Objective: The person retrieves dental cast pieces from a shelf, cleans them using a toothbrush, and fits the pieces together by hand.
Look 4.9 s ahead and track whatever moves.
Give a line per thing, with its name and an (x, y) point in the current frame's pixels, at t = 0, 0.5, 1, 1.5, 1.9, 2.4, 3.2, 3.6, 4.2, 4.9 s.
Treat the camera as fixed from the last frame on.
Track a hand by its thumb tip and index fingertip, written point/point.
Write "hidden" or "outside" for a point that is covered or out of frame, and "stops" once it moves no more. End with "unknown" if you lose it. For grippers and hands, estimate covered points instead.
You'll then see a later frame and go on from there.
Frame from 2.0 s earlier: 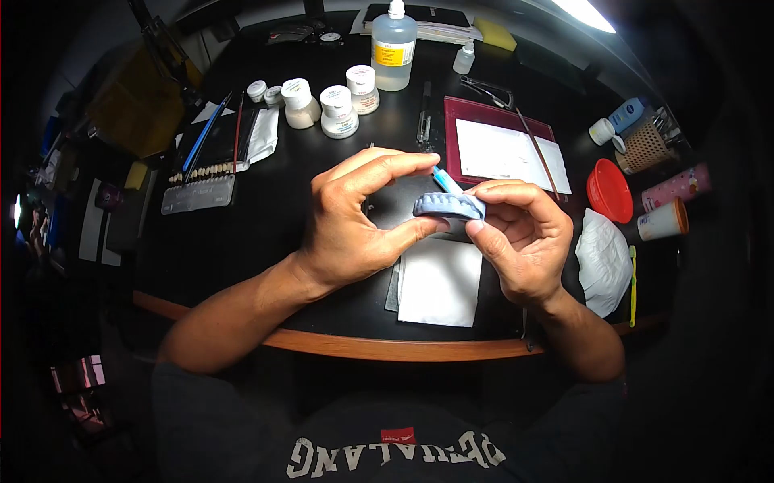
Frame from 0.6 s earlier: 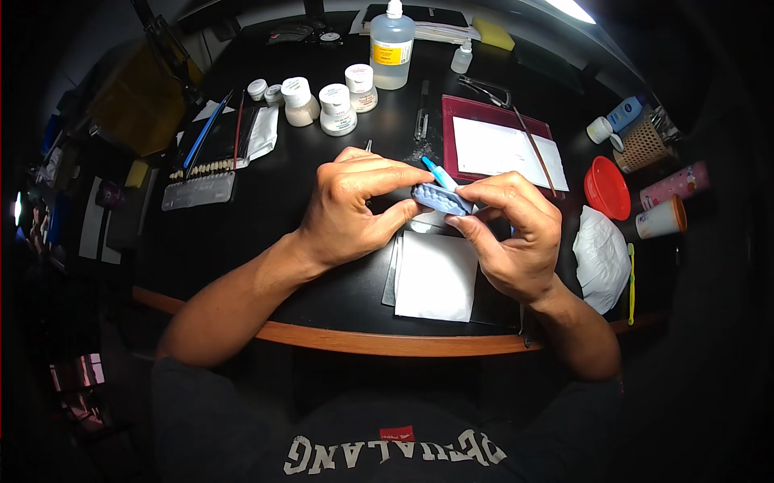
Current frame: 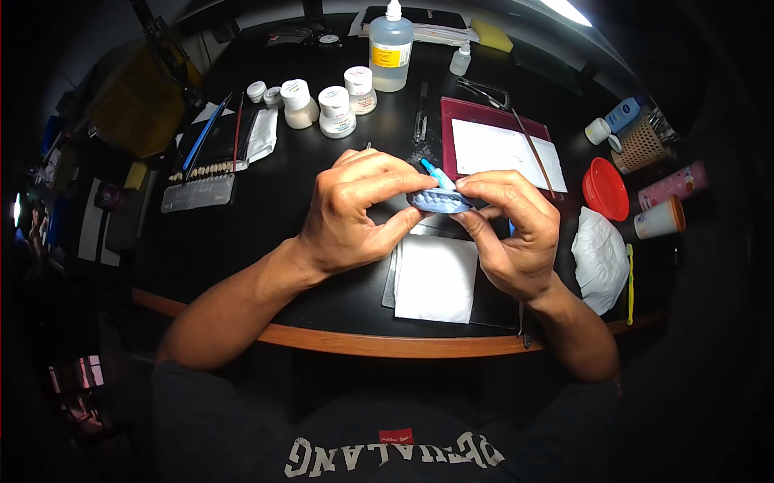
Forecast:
blue dental arch cast: (440, 206) (445, 205) (432, 192) (448, 199) (442, 209) (436, 215) (439, 213) stops
left hand: (412, 211)/(432, 185) (429, 224)/(440, 187) (439, 231)/(432, 181) (424, 227)/(426, 215) (430, 228)/(438, 174) (427, 226)/(433, 197) (428, 224)/(434, 198) (431, 222)/(436, 188) (424, 221)/(432, 191) (423, 218)/(433, 190)
right hand: (457, 212)/(459, 186) (462, 206)/(462, 178) (457, 219)/(455, 196) (462, 214)/(465, 186) (463, 219)/(459, 196) (462, 222)/(454, 203) (458, 221)/(453, 196) (459, 222)/(456, 202) (460, 215)/(460, 195) (461, 219)/(458, 191)

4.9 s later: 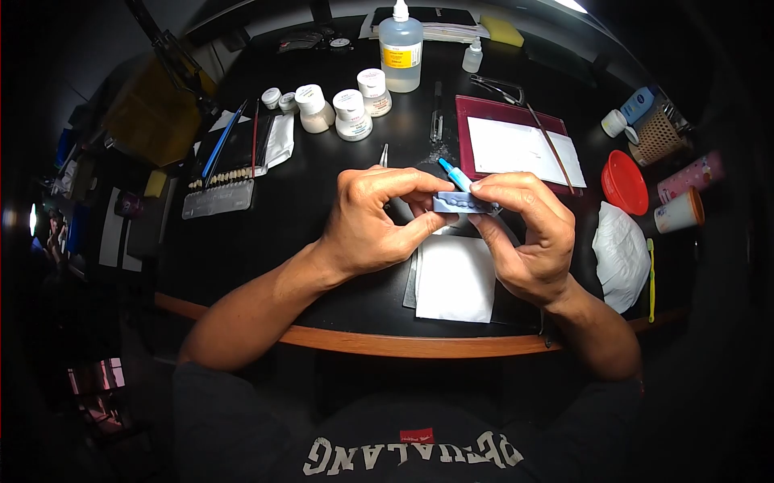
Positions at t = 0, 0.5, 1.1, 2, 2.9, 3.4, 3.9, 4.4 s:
blue dental arch cast: (460, 209) (463, 207) (464, 206) (444, 198) (447, 195) (447, 194) (445, 193) (440, 188)
blue dental arch cast: (461, 198) (466, 196) (469, 197) (463, 198) (480, 186) (478, 188) (477, 196) (466, 194)
left hand: (442, 218)/(450, 190) (444, 219)/(448, 193) (452, 222)/(454, 176) (450, 218)/(455, 178) (444, 213)/(448, 164) stops
right hand: (479, 217)/(475, 190) (479, 216)/(483, 169) (482, 215)/(486, 182) (473, 223)/(475, 212) (480, 216)/(486, 208) stops

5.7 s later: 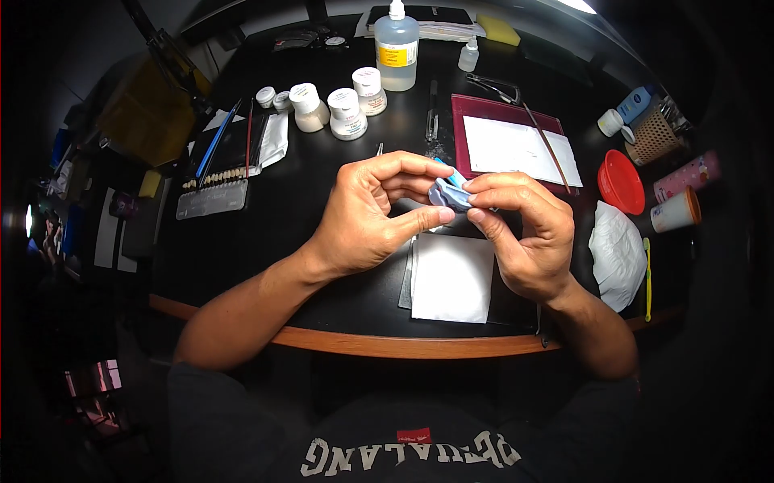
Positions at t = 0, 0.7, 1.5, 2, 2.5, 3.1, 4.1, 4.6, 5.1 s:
blue dental arch cast: (443, 199) (450, 188) (458, 188) (450, 189) (443, 190) (443, 194) (416, 153) (413, 160) (330, 208)
blue dental arch cast: (455, 193) (456, 179) (459, 177) (457, 180) (452, 184) (457, 196) (453, 241) (446, 246) (446, 246)
yellow toothbrush: (648, 279) (648, 279) (648, 279) (648, 279) (648, 279) (648, 279) (648, 279) (648, 279) (649, 258)
left hand: (447, 220)/(451, 172) (422, 178)/(439, 157) (438, 207)/(442, 176) (440, 197)/(436, 145) (440, 201)/(446, 157) (442, 212)/(453, 169) (405, 161)/(411, 139) (396, 161)/(406, 146) (305, 230)/(316, 208)
right hand: (472, 214)/(473, 202) (471, 214)/(482, 165) (483, 198)/(483, 166) (477, 206)/(479, 180) (470, 215)/(477, 193) (466, 224)/(469, 211) (460, 252)/(462, 239) (505, 204)/(516, 208) (659, 249)/(664, 247)

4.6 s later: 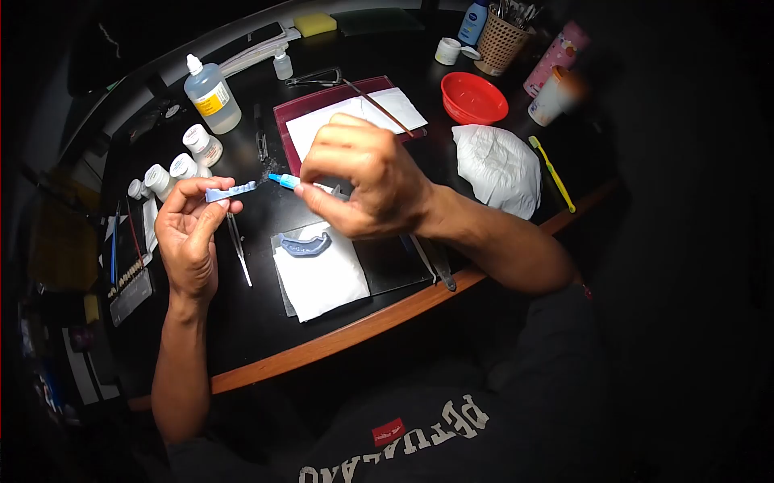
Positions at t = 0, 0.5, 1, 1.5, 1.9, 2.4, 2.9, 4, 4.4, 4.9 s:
blue dental arch cast: (231, 191) (174, 265) (199, 359) (219, 408) (224, 420) (235, 419) (237, 416) (237, 411) (245, 411) (239, 408)
yellow toothbrush: (553, 173) (540, 153) (564, 147) (256, 403) (255, 402) (255, 399) (259, 395) (261, 403) (266, 383) (276, 383)
left hand: (218, 199)/(220, 183) (170, 289)/(166, 269) (209, 370)/(176, 355) (230, 417)/(193, 409) (235, 430)/(199, 422) (241, 427)/(209, 411) (244, 418)/(197, 411) (244, 418)/(195, 413) (248, 417)/(201, 406) (242, 417)/(216, 403)
right hand: (311, 186)/(320, 183) (546, 139)/(551, 134) (565, 166)/(566, 161) (281, 413)/(247, 410) (286, 411)/(250, 413) (279, 406)/(249, 406) (285, 403)/(261, 399) (286, 409)/(263, 404) (285, 391)/(264, 384) (294, 393)/(278, 386)

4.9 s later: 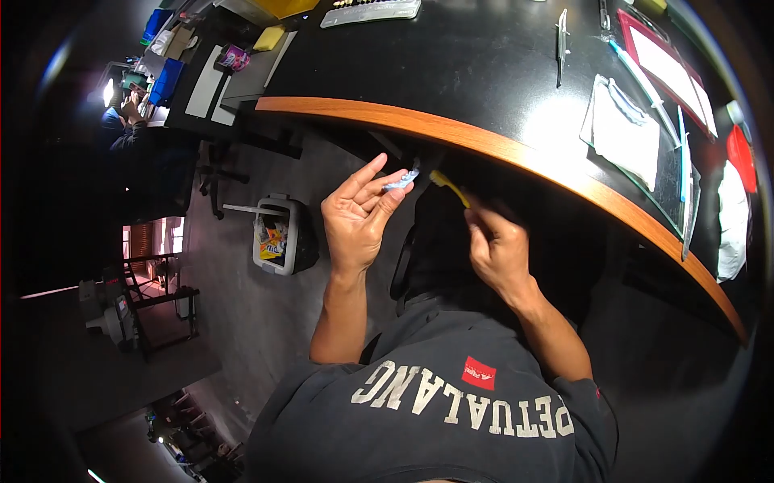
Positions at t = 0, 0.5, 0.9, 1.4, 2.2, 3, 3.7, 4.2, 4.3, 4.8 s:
blue dental arch cast: (408, 179) (417, 182) (420, 181) (419, 180) (431, 179) (477, 208) (615, 58) (627, 49) (629, 52) (638, 63)
blue dental arch cast: (624, 104) (624, 104) (624, 104) (624, 104) (624, 104) (628, 105) (650, 62) (654, 47) (652, 54) (646, 65)
yellow toothbrush: (460, 194) (466, 196) (466, 201) (470, 214) (748, 272) (738, 290) stops
left hand: (403, 189)/(384, 155) (408, 198)/(394, 153) (414, 198)/(396, 149) (411, 194)/(391, 151) (417, 194)/(415, 181) (461, 227)/(451, 171) (598, 45)/outside (617, 29)/(618, 21) (618, 32)/(621, 24) (628, 44)/(631, 34)
right hand: (472, 218)/(465, 197) (476, 222)/(473, 204) (475, 220)/(472, 200) (478, 233)/(473, 212) (740, 286)/(744, 282) (650, 134)/(644, 115) (671, 82)/(663, 59) (673, 67)/(666, 45) (669, 73)/(662, 47) (663, 85)/(657, 64)

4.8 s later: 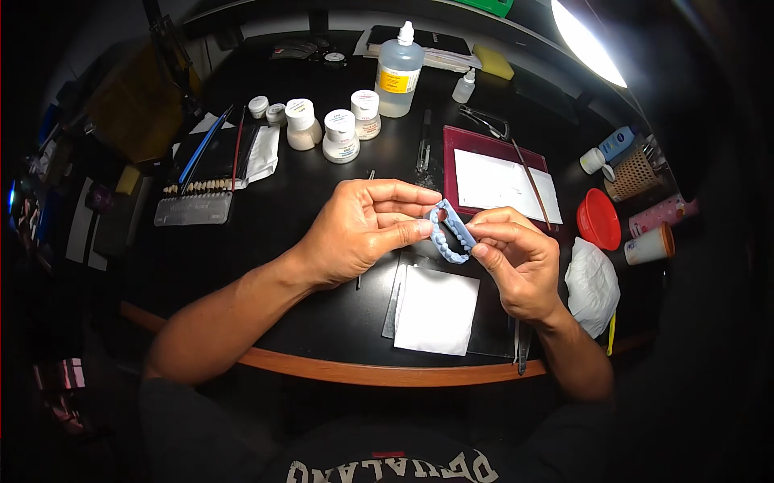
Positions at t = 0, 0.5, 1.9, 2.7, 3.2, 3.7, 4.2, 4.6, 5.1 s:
blue dental arch cast: (457, 226) (452, 229) (453, 221) (451, 226) (452, 231) (447, 241) stops
left hand: (428, 229)/(438, 201) (431, 235)/(441, 203) (419, 214)/(433, 196) (421, 243)/(432, 219) (430, 251)/(435, 224) (435, 259)/(442, 233) (433, 263)/(435, 237) (434, 255)/(437, 230) (432, 258)/(432, 236)
right hand: (473, 250)/(467, 232) (471, 255)/(463, 238) (464, 265)/(469, 229) (468, 249)/(472, 223) (463, 255)/(466, 230) (459, 260)/(460, 233) (458, 261)/(459, 234) (462, 255)/(464, 221) (462, 255)/(463, 229)

